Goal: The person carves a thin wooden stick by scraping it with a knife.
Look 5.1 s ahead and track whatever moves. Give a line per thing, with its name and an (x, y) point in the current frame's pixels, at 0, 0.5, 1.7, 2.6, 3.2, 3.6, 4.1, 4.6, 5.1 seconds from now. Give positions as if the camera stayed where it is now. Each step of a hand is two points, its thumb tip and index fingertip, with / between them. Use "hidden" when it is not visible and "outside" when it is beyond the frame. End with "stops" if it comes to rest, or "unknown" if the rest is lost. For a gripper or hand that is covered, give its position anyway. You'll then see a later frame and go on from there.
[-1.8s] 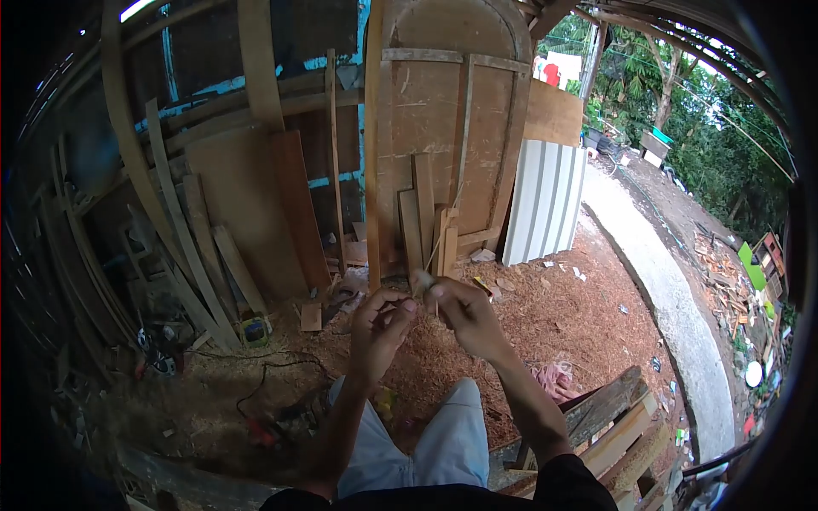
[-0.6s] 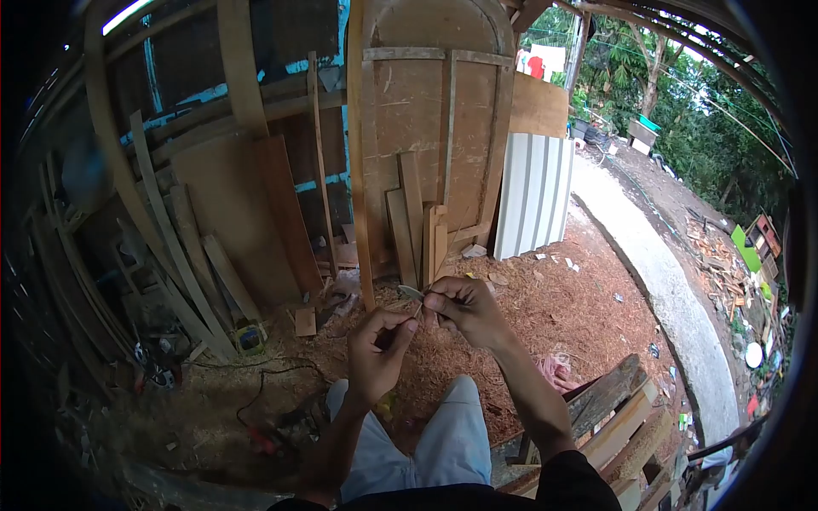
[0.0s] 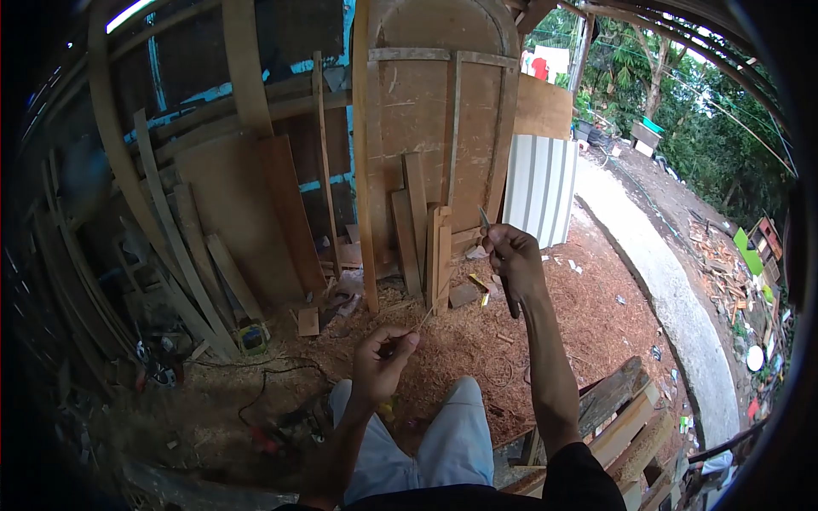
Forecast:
knife with dark handle: (500, 262) (440, 306) (485, 304) (443, 295) (464, 278) (464, 288) (453, 330) (482, 288) (479, 263)
thin wooden stick: (432, 308) (435, 266) (384, 268) (429, 283) (429, 302) (377, 262) (386, 282) (395, 283) (410, 253)
left hand: (414, 337)/(413, 338) (416, 305)/(418, 305) (372, 313)/(378, 322) (416, 315)/(416, 316) (419, 328)/(417, 332) (388, 296)/(392, 297) (374, 272)/(373, 270) (330, 279)/(331, 288) (381, 297)/(377, 299)
right hand: (489, 232)/(481, 237) (429, 295)/(416, 292) (468, 269)/(461, 269) (430, 287)/(424, 297) (445, 257)/(439, 265) (450, 254)/(444, 263) (425, 323)/(426, 321) (463, 283)/(464, 281) (465, 255)/(465, 238)

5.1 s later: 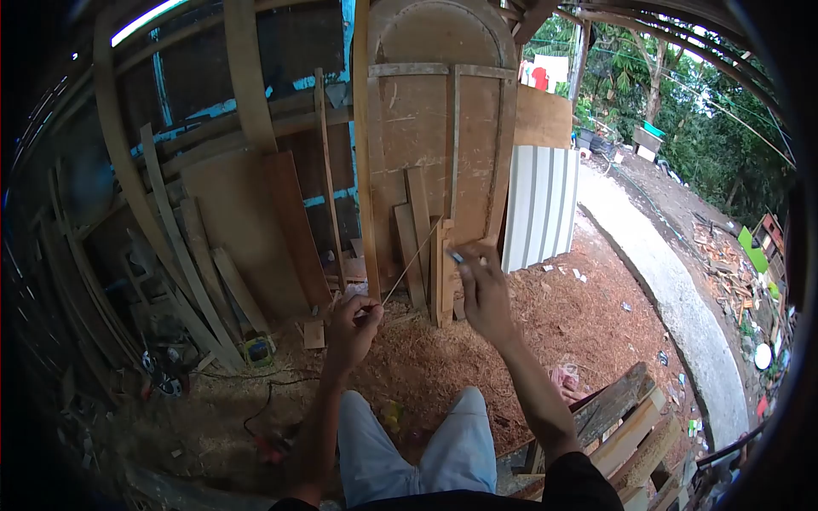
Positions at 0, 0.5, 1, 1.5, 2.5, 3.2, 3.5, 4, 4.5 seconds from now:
knife with dark handle: (474, 275) (431, 309) (433, 304) (439, 301) (448, 312) (428, 319) (430, 316) (436, 301) (470, 299)
thin wooden stick: (409, 266) (429, 276) (419, 289) (422, 299) (393, 287) (416, 297) (417, 299) (414, 309) (418, 318)
left hand: (380, 309)/(378, 310) (397, 318)/(396, 314) (395, 323)/(392, 323) (400, 328)/(397, 329) (370, 341)/(370, 343) (396, 336)/(395, 338) (398, 338)/(396, 340) (399, 342)/(395, 345) (394, 347)/(393, 350)
right hand: (460, 267)/(460, 251) (414, 302)/(407, 305) (418, 295)/(415, 299) (423, 295)/(423, 302) (440, 278)/(434, 286) (411, 311)/(408, 319) (414, 304)/(414, 313) (422, 290)/(422, 299) (456, 264)/(451, 271)

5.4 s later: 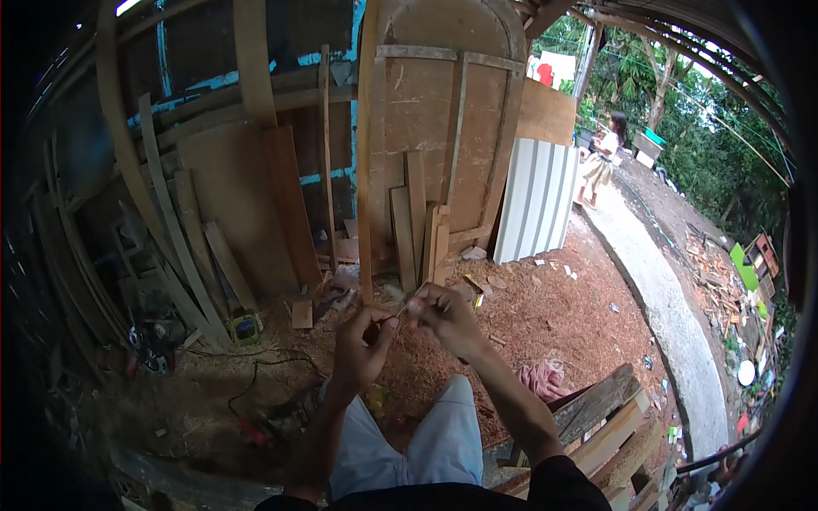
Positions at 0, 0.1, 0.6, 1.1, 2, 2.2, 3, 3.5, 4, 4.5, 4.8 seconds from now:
knife with dark handle: (426, 310) (437, 296) (456, 300) (432, 328) (461, 298) (431, 324) (426, 346) (446, 322) (432, 328) (429, 329) (441, 320)
thin wooden stick: (417, 295) (416, 302) (392, 275) (399, 256) (428, 298) (420, 302) (410, 336) stops
left hand: (393, 319)/(391, 323) (392, 330)/(389, 332) (328, 285)/(333, 295) (370, 246)/(375, 246) (403, 329)/(405, 327) (402, 327)/(407, 327) (394, 350)/(399, 354) (396, 347)/(403, 352) (401, 345)/(407, 349) stops
right hand: (413, 298)/(410, 306) (423, 286)/(420, 299) (453, 268)/(447, 273) (425, 298)/(418, 300) (452, 273)/(444, 280) (419, 310)/(416, 320) (415, 332)/(408, 337) (435, 298)/(431, 306) (417, 313)/(412, 322) (413, 314)/(410, 324) (431, 305)/(424, 309)

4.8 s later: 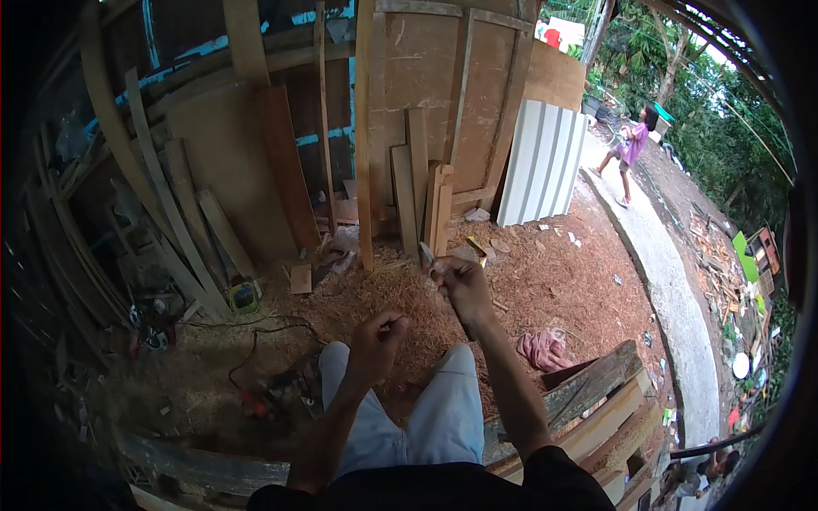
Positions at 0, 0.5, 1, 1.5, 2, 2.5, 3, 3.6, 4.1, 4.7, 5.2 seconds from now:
knife with dark handle: (446, 289) (469, 281) (443, 296) (447, 304) (441, 306) (433, 282) (438, 285) (439, 292) (429, 313) (439, 308) (443, 307)
left hand: (403, 323)/(408, 327) (407, 323)/(412, 328) (404, 321)/(409, 325) (389, 325)/(397, 332) (389, 323)/(397, 329) (395, 315)/(402, 325) (394, 318)/(399, 326) (396, 319)/(401, 327) (392, 323)/(397, 327) stops
right hand: (435, 271)/(427, 276) (464, 250)/(452, 257) (431, 275)/(424, 286) (435, 274)/(424, 279) (430, 276)/(420, 282) (420, 262)/(420, 280) (424, 267)/(416, 276) (425, 270)/(418, 278) (417, 283)/(409, 293) (425, 285)/(419, 297) (431, 285)/(426, 291)

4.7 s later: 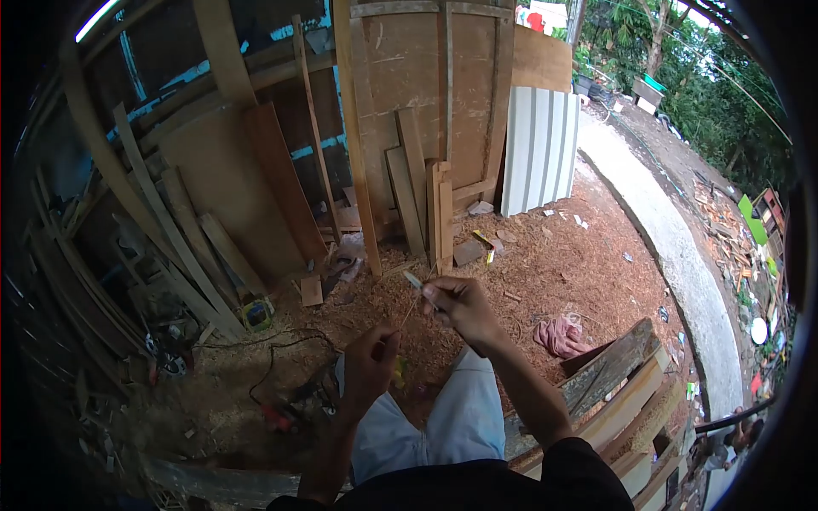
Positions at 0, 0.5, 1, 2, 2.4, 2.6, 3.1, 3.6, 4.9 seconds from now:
knife with dark handle: (442, 310) (447, 309) (447, 312) (474, 280) (454, 305) (467, 294) (471, 299) (446, 322) (491, 284)
thin wooden stick: (413, 307) (413, 310) (415, 314) (420, 312) (425, 303) (421, 320) (424, 324) (422, 324) (405, 284)
left hand: (397, 336)/(396, 337) (402, 334)/(399, 336) (407, 334)/(404, 334) (400, 344)/(405, 347) (410, 325)/(415, 326) (406, 340)/(409, 340) (408, 346)/(409, 348) (409, 339)/(409, 340) (383, 330)/(389, 335)
right hand: (426, 289)/(421, 301) (432, 288)/(428, 295) (432, 289)/(429, 299) (469, 246)/(454, 259) (447, 271)/(435, 277) (460, 261)/(452, 270) (454, 276)/(453, 291) (434, 310)/(430, 318) (480, 242)/(473, 252)

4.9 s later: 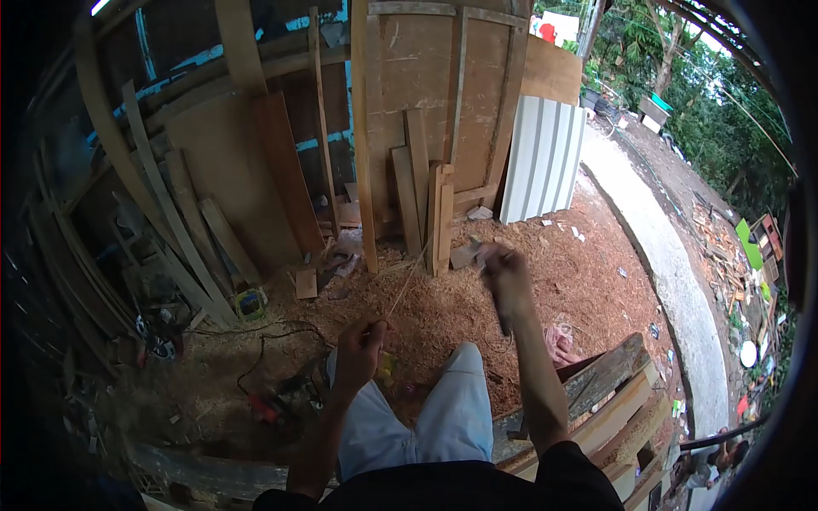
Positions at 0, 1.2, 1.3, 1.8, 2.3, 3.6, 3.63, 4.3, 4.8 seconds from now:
knife with dark handle: (492, 286) (441, 313) (441, 306) (474, 290) (436, 304) (490, 273) (482, 284) (471, 291) (468, 260)
thin wooden stick: (406, 281) (411, 305) (422, 287) (414, 304) (414, 297) (372, 259) (365, 251) (392, 265) (398, 239)
left hand: (382, 325)/(387, 330) (395, 317)/(402, 328) (395, 319)/(402, 326) (388, 323)/(394, 333) (394, 311)/(401, 322) (371, 292)/(382, 294) (372, 286)/(383, 287) (317, 254)/(327, 257) (358, 267)/(349, 254)
right hand: (484, 245)/(476, 254) (427, 292)/(421, 303) (422, 297)/(417, 307) (461, 252)/(453, 259) (428, 281)/(424, 293) (479, 241)/(472, 248) (468, 249)/(464, 255) (447, 270)/(448, 267) (445, 256)/(446, 247)

